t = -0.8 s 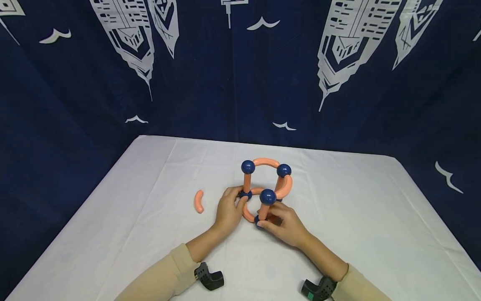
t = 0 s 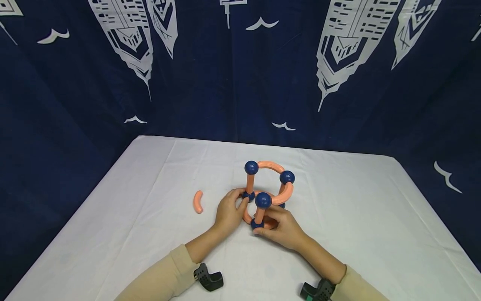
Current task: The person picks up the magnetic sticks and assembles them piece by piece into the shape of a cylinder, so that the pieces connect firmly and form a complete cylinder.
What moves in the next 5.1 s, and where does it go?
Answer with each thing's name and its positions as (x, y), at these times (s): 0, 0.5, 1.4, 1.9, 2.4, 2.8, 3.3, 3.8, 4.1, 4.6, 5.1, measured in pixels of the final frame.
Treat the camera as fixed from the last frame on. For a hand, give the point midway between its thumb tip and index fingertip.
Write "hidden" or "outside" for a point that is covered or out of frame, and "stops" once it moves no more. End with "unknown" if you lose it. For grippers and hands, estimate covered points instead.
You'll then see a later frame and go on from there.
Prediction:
curved orange magnetic stick: (197, 201) (197, 201) (197, 201) (197, 201) (198, 201) (198, 201) (201, 200) (215, 196) (223, 193) (234, 187) (241, 180)
left hand: (253, 194) (252, 193) (240, 189) (212, 191) (205, 197) (205, 201) (209, 196) (222, 193) (230, 189) (243, 182) (248, 175)

